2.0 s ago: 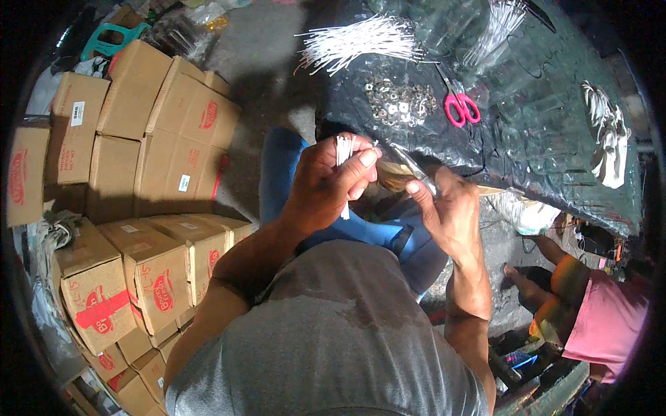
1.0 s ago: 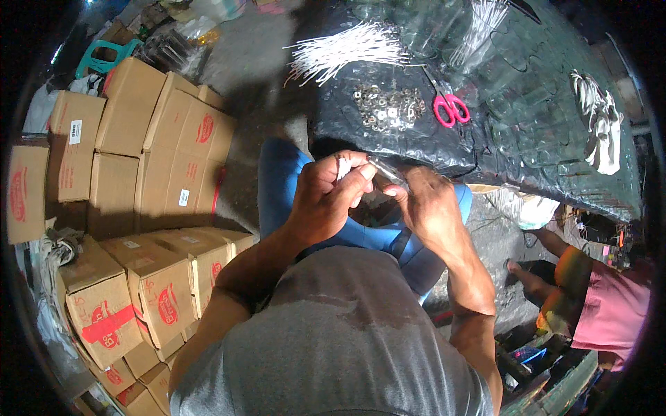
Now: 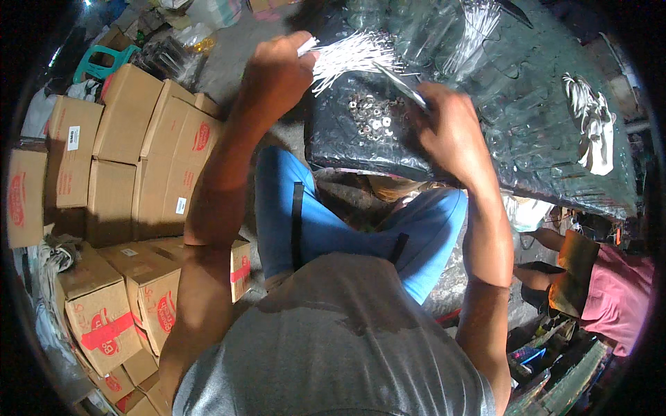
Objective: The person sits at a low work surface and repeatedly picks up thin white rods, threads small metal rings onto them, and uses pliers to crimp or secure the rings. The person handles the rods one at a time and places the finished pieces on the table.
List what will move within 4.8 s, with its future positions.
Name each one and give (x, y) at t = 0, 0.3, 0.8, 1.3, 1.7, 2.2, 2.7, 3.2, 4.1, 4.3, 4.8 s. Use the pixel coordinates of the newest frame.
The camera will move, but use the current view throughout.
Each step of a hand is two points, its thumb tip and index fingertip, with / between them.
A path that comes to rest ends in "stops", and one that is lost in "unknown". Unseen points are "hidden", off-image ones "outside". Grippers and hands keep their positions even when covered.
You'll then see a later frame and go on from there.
metal needle-nose pliers: (406, 89) (362, 85) (400, 79) (427, 132) (431, 149) (426, 153) (416, 168) (414, 169) (389, 181) (389, 179) (400, 180)
handful of thin white rods: (306, 48) (289, 61) (322, 141) (343, 161) (348, 171) (346, 175) (342, 171) (337, 170) (333, 173) (337, 172) (331, 181)
thin white rod: hidden hidden (349, 137) (374, 158) (381, 167) (380, 172) (375, 169) (370, 163) hidden hidden (372, 171)
small metal ring: hidden hidden hidden (394, 154) (389, 163) (385, 167) (380, 167) (372, 159) hidden hidden (383, 164)
left hand: (313, 53)/(307, 43) (296, 64)/(291, 57) (338, 146)/(342, 149) (366, 164)/(368, 165) (373, 175)/(375, 171) (373, 179)/(376, 178) (368, 172)/(371, 177) (363, 168)/(367, 169) (362, 173)/(365, 173) (365, 175)/(368, 173) (358, 180)/(358, 176)
right hand: (419, 111)/(420, 98) (378, 99)/(375, 84) (404, 99)/(407, 93) (397, 160)/(396, 150) (395, 166)/(390, 157) (390, 172)/(386, 161) (383, 173)/(385, 163) (381, 173)/(391, 161) (383, 200)/(410, 194) (378, 198)/(408, 192) (386, 190)/(408, 190)

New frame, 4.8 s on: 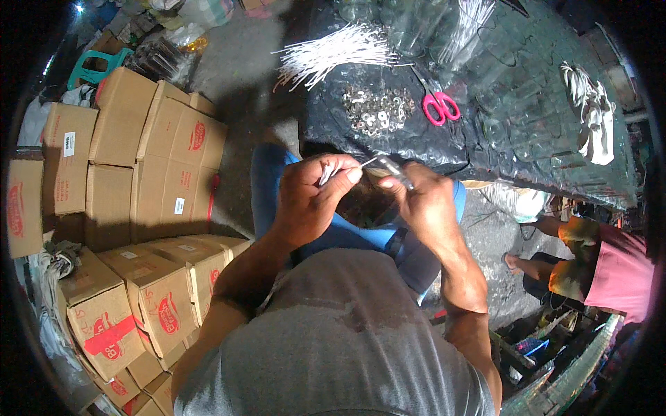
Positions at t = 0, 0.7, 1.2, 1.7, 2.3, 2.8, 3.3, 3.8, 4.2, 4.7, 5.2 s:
metal needle-nose pliers: (396, 172) (412, 99) (343, 73) (396, 72) (405, 133) (392, 163) (378, 166) (379, 168) (381, 169) (381, 170) (383, 175)
handful of thin white rods: (326, 175) (284, 42) (299, 160) (310, 155) (327, 162) (323, 160) (312, 159) (323, 162) (326, 161) (326, 162) (333, 168)
thin white rod: hidden hidden (321, 143) (336, 141) (358, 157) (352, 155) hidden hidden hidden hidden hidden
small metal ring: hidden hidden hidden hidden (361, 151) (355, 153) (346, 148) hidden hidden hidden hidden
left hand: (354, 173)/(354, 169) (296, 43)/(286, 29) (314, 152)/(318, 149) (330, 151)/(332, 146) (352, 162)/(359, 167) (347, 160)/(350, 161) (340, 157)/(342, 154) (347, 164)/(351, 162) (350, 165)/(355, 163) (349, 167)/(354, 163) (355, 173)/(358, 171)
right hand: (382, 182)/(405, 182) (429, 127)/(429, 110) (359, 84)/(365, 74) (379, 105)/(376, 92) (367, 154)/(366, 150) (360, 162)/(366, 147) (378, 188)/(401, 178) (380, 188)/(401, 184) (381, 191)/(404, 187) (381, 188)/(405, 181) (378, 189)/(398, 181)

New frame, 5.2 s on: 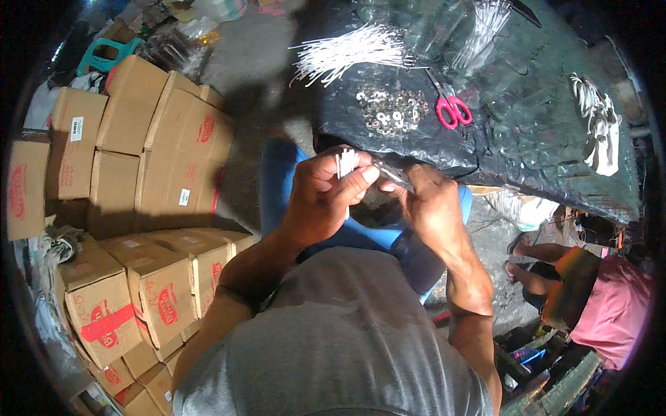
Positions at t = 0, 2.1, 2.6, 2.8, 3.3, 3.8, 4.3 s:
metal needle-nose pliers: (394, 175) (440, 131) (425, 161) (424, 164) (406, 174) (396, 182) (392, 180)
small metal ring: hidden hidden (381, 170) (380, 169) (368, 161) (369, 160) hidden
left hand: (369, 171)/(372, 168) (358, 179)/(366, 179) (371, 181)/(376, 181) (370, 180)/(374, 182) (359, 170)/(365, 170) (361, 170)/(365, 167) (366, 177)/(369, 173)
right hand: (388, 188)/(409, 182) (396, 147)/(397, 142) (386, 175)/(384, 168) (384, 176)/(383, 169) (387, 184)/(401, 169) (392, 202)/(420, 201) (391, 201)/(415, 192)

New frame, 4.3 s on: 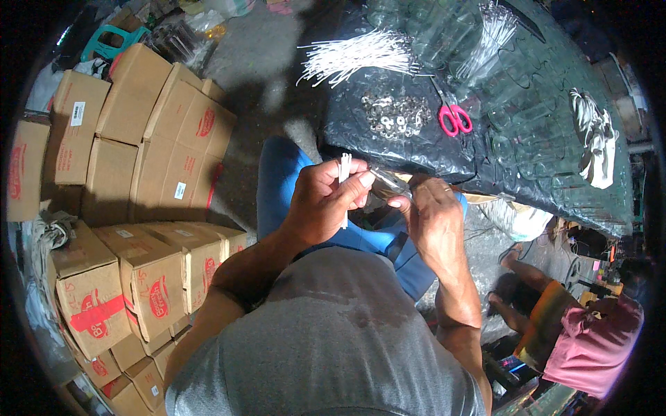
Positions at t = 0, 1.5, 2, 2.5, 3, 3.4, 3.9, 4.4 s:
metal needle-nose pliers: (393, 183) (419, 105) (362, 83) (369, 97) (375, 106) (404, 137) (420, 139) (411, 148)
handful of thin white rods: (344, 172) (312, 52) (323, 147) (321, 146) (322, 147) (339, 154) stops
thin white rod: hidden hidden hidden (340, 139) (345, 140) (370, 152) stops
left hand: (368, 178)/(371, 175) (330, 53)/(317, 39) (329, 154)/(335, 150) (337, 152)/(340, 148) (339, 152)/(342, 148) (364, 159)/(367, 156) stops
right hand: (391, 204)/(415, 196) (437, 133)/(438, 113) (380, 101)/(378, 88) (388, 117)/(385, 104) (386, 121)/(379, 107) (375, 159)/(377, 154) (385, 153)/(383, 147) (379, 156)/(384, 149)

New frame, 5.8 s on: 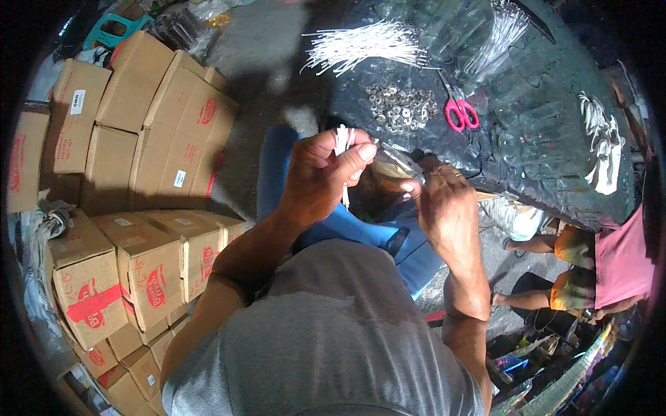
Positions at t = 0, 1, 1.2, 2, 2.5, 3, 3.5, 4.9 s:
metal needle-nose pliers: (401, 162) (396, 165) (397, 168) (420, 163) (461, 118) (376, 75) (387, 76) (426, 179)
handful of thin white rods: (342, 146) (344, 152) (343, 153) (327, 164) (330, 52) (314, 142) (333, 148) (371, 189)
small metal ring: (376, 141) hidden hidden (406, 146) hidden hidden hidden hidden
left hand: (368, 149)/(372, 145) (365, 158)/(370, 153) (370, 161)/(372, 157) (342, 167)/(348, 165) (343, 61)/(333, 49) (330, 141)/(333, 138) (345, 150)/(359, 147) (377, 196)/(380, 202)
right hand: (403, 185)/(426, 187) (397, 187)/(422, 183) (388, 190)/(418, 183) (406, 175)/(427, 174) (476, 158)/(479, 141) (398, 97)/(393, 81) (403, 96)/(401, 88) (393, 180)/(395, 177)

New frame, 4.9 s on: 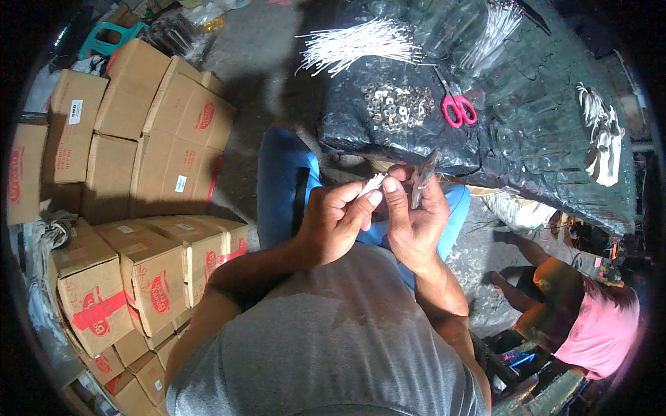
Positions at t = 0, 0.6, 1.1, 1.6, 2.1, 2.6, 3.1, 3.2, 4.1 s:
metal needle-nose pliers: (424, 177) (431, 162) (423, 160) (426, 162) (418, 177) (405, 184) (389, 178) (389, 179) (409, 178)
handful of thin white rods: (369, 188) (352, 178) (350, 178) (351, 175) (348, 175) (331, 161) (341, 168) (343, 170) (329, 182)
thin white rod: hidden (377, 176) (377, 177) (377, 176) (376, 176) (362, 155) (364, 161) (365, 162) (369, 171)
small metal ring: hidden hidden (380, 172) (381, 169) (379, 172) (365, 152) (375, 156) (377, 157) (393, 164)
left hand: (375, 195)/(379, 201) (365, 182)/(373, 189) (369, 183)/(375, 188) (371, 181)/(377, 185) (368, 181)/(373, 185) (356, 164)/(362, 160) (360, 174)/(365, 177) (361, 176)/(366, 180) (341, 182)/(348, 175)
right hand: (390, 179)/(393, 176) (392, 176)/(391, 173) (388, 177)/(383, 168) (389, 174)/(384, 167) (383, 181)/(384, 173) (396, 199)/(423, 203) (389, 195)/(412, 193) (387, 197)/(411, 195) (392, 187)/(415, 186)

